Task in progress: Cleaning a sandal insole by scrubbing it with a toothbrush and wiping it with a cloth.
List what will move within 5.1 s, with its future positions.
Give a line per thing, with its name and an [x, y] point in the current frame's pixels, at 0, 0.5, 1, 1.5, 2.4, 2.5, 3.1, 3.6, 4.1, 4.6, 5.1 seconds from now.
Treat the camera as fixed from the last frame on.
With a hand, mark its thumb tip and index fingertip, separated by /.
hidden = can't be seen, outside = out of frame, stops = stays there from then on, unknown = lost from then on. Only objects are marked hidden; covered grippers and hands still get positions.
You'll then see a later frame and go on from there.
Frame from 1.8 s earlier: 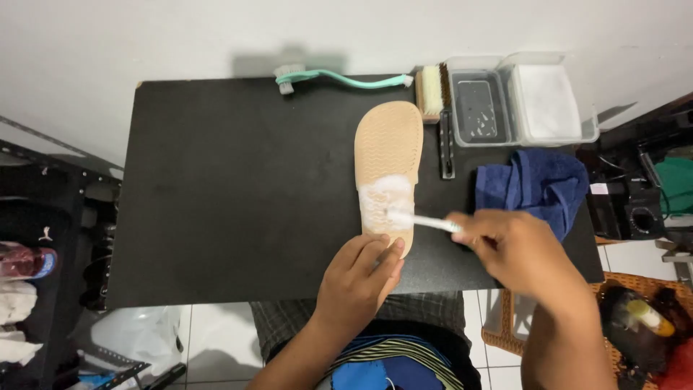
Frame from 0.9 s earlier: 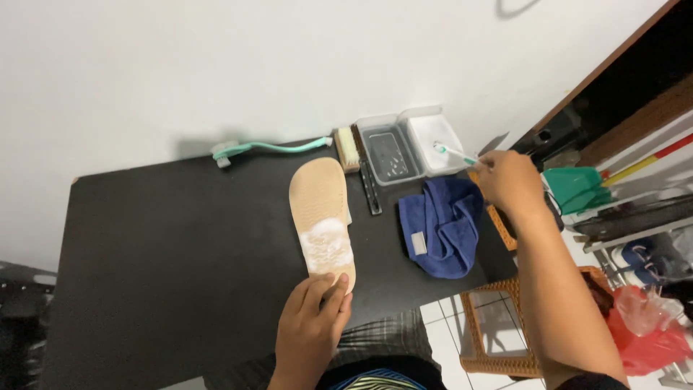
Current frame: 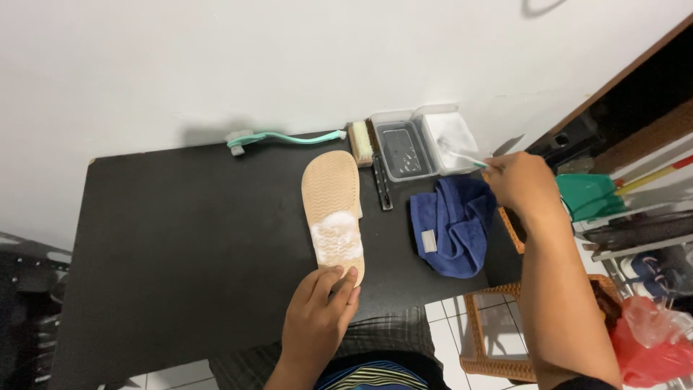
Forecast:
blue cloth: [453, 226] [453, 226] [453, 226] [453, 226] [444, 238] [439, 247] [339, 181] [328, 207] [349, 249] [317, 203] [318, 233]
right hand: [492, 171]/[484, 169] [487, 161]/[490, 167] [484, 163]/[491, 169] [485, 167]/[489, 173] [446, 235]/[471, 220] [447, 241]/[458, 229] [367, 185]/[349, 157] [338, 217]/[334, 194] [354, 246]/[370, 271] [332, 212]/[318, 187] [334, 259]/[315, 239]

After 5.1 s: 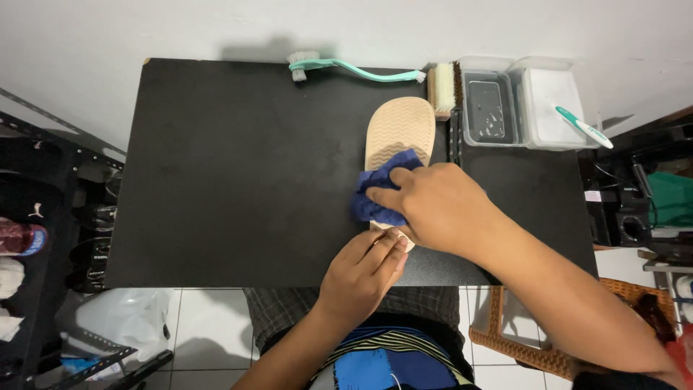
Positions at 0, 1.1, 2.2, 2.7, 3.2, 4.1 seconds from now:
blue cloth: [386, 190] [418, 186] [435, 174] [412, 211] [418, 156] [401, 172]
right hand: [391, 219]/[373, 193] [425, 204]/[416, 172] [454, 153]/[477, 149] [423, 216]/[437, 235] [433, 161]/[410, 139] [383, 196]/[394, 146]

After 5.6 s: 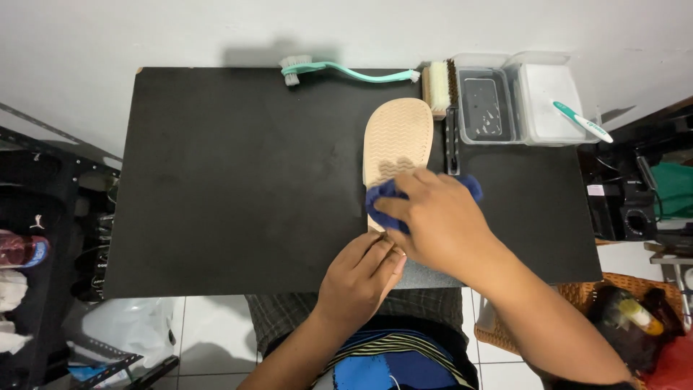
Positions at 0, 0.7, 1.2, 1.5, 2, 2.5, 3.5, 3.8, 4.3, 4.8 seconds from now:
blue cloth: [398, 202] [385, 198] [387, 169] [395, 191] [410, 195] [479, 227] [556, 219] [523, 206] [543, 225] [543, 225]
right hand: [383, 226]/[378, 204] [379, 232]/[371, 215] [373, 197]/[367, 173] [392, 218]/[380, 195] [386, 227]/[378, 201] [468, 206]/[463, 192] [550, 207]/[582, 205] [493, 228]/[504, 206] [567, 176]/[584, 161] [598, 149]/[608, 148]

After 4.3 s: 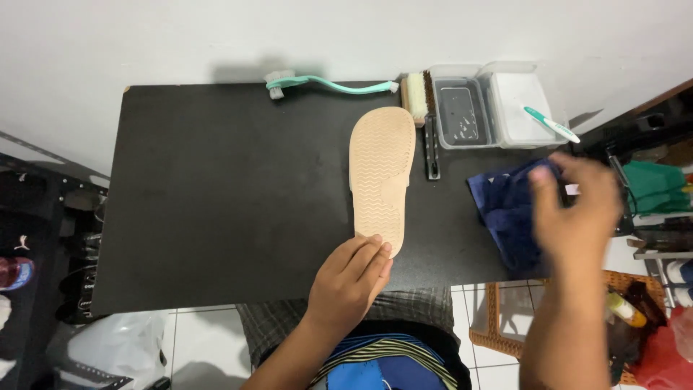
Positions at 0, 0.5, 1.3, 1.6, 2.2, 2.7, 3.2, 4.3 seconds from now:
white and teal toothbrush: [550, 124] [557, 129] [561, 153] [575, 154] [577, 156] [568, 159] [493, 148] [485, 165]
right hand: [539, 171]/[554, 157] [568, 146]/[577, 145] [579, 175]/[577, 169] [582, 182]/[590, 174] [578, 184]/[588, 177] [576, 183]/[582, 177] [502, 171]/[509, 164] [489, 188]/[499, 186]

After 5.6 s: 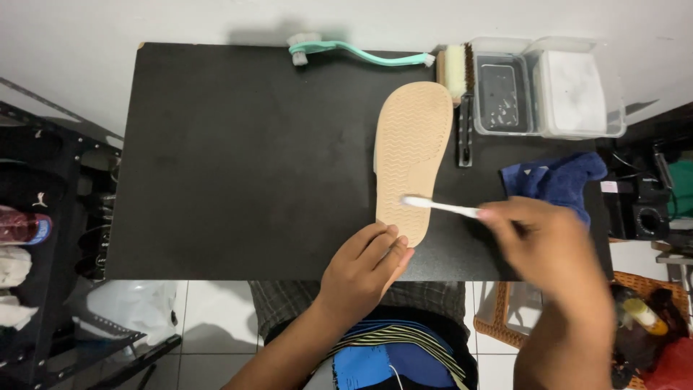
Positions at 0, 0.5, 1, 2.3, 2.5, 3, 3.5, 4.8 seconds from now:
white and teal toothbrush: [453, 209] [430, 216] [430, 219] [421, 227] [435, 227] [449, 235] [443, 230] [437, 221]
left hand: [414, 248]/[404, 242] [413, 246]/[405, 243] [413, 244]/[404, 245] [413, 246]/[402, 252] stops
right hand: [485, 219]/[480, 214] [452, 225]/[451, 224] [452, 228]/[450, 225] [444, 232]/[442, 234] [462, 235]/[460, 233] [474, 241]/[471, 241] [470, 237]/[467, 236] [467, 228]/[461, 228]

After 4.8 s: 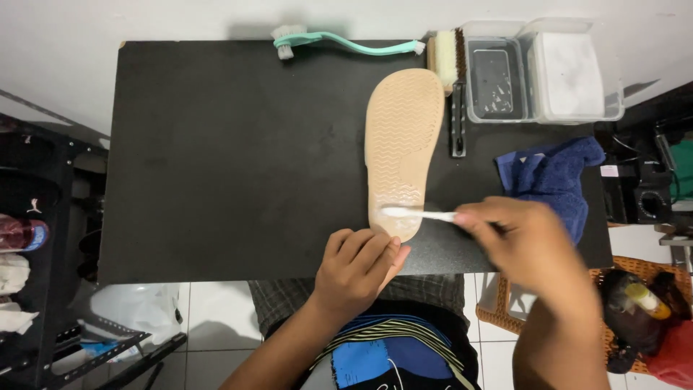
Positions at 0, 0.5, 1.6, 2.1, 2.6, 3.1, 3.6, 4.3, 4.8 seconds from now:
white and teal toothbrush: [430, 214] [421, 217] [435, 207] [430, 213] [425, 230] [454, 225] [453, 238] [425, 223] [435, 220]
right hand: [459, 221]/[454, 220] [445, 226]/[441, 221] [463, 219]/[459, 213] [456, 221]/[456, 220] [454, 237]/[449, 235] [481, 238]/[477, 227] [486, 242]/[479, 238] [451, 229]/[445, 229] [465, 225]/[458, 223]

